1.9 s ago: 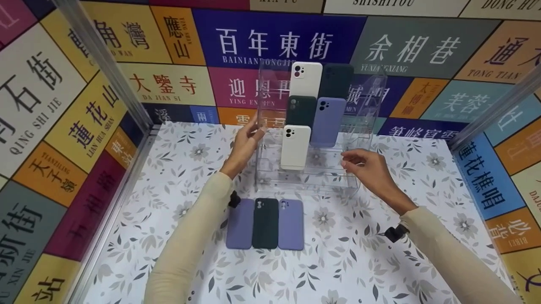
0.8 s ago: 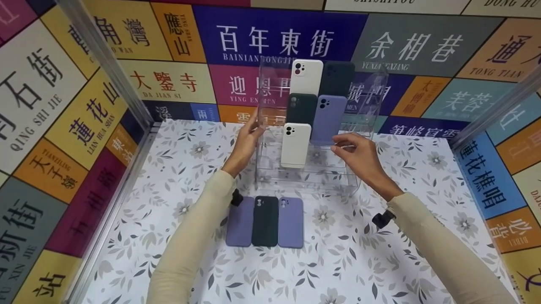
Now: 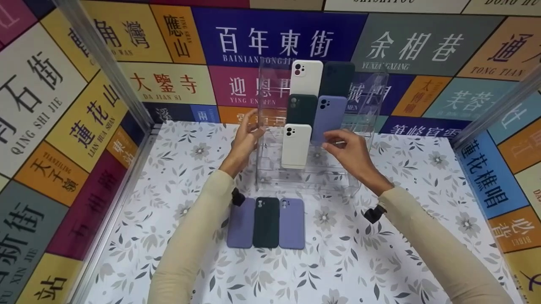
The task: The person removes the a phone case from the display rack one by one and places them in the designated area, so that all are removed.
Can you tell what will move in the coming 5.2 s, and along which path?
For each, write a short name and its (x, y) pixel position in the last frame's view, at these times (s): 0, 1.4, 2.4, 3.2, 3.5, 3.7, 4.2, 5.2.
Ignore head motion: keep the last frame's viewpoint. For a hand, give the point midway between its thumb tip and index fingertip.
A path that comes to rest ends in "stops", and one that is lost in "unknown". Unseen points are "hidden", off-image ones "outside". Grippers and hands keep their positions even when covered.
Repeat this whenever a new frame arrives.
white phone case: (296, 146) (296, 147) (319, 143) (335, 160) (339, 167) (341, 172) (342, 187) (332, 212)
right hand: (328, 136) (314, 128) (339, 125) (355, 143) (358, 150) (361, 154) (362, 167) (349, 186)

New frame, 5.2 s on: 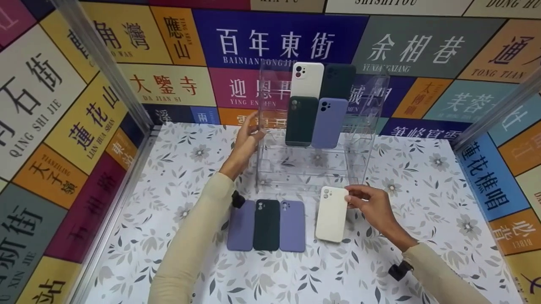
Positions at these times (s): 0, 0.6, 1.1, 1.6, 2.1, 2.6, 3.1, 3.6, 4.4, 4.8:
white phone case: (332, 215) (325, 224) (320, 227) stops
right hand: (350, 189) (340, 198) (333, 200) (330, 202) (330, 203) (330, 204) (330, 204) (331, 202) (352, 177) (363, 161)

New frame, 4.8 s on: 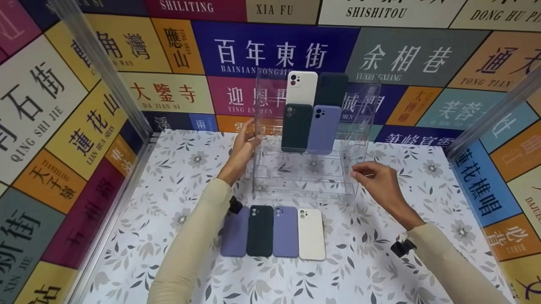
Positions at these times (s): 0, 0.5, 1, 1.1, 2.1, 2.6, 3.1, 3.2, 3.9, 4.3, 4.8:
purple phone case: (324, 129) (324, 129) (324, 129) (324, 129) (324, 129) (324, 129) (325, 130) (327, 128) (335, 136) (337, 147) (337, 162)
right hand: (357, 166) (363, 148) (360, 133) (359, 130) (343, 108) (343, 109) (346, 111) (348, 109) (358, 118) (359, 129) (357, 143)

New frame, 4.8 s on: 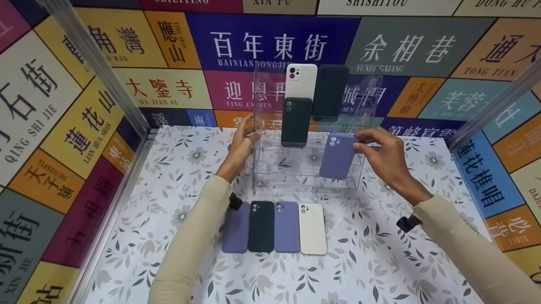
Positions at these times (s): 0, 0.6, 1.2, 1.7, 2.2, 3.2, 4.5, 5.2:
purple phone case: (338, 156) (346, 170) (349, 189) (351, 207) (347, 221) (339, 227) stops
right hand: (359, 137) (365, 151) (369, 169) (369, 182) (362, 194) (351, 201) stops

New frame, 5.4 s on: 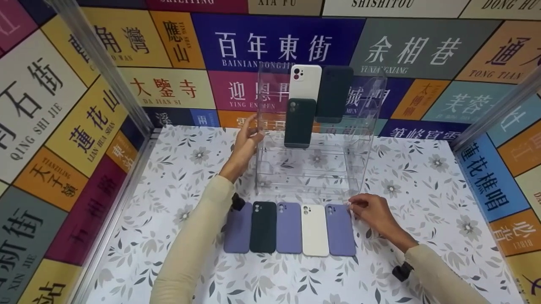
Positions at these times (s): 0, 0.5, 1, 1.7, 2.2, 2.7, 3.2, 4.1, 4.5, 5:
right hand: (354, 200) (365, 190) (371, 181) (374, 161) (368, 153) (361, 145) (348, 137) (329, 121) (325, 109) (318, 103)

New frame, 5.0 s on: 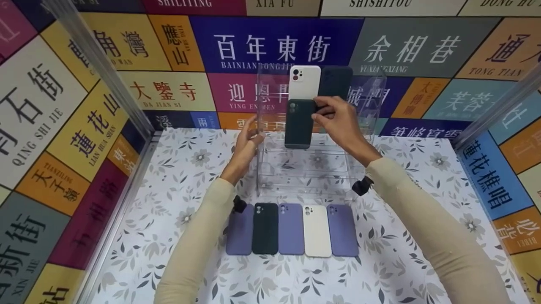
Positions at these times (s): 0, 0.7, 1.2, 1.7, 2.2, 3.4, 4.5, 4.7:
dark green phone case: (300, 123) (300, 124) (301, 125) (315, 116) (332, 125) (354, 159) (366, 174) (367, 179)
right hand: (318, 104) (317, 107) (317, 111) (335, 104) (353, 112) (375, 144) (385, 158) (386, 162)

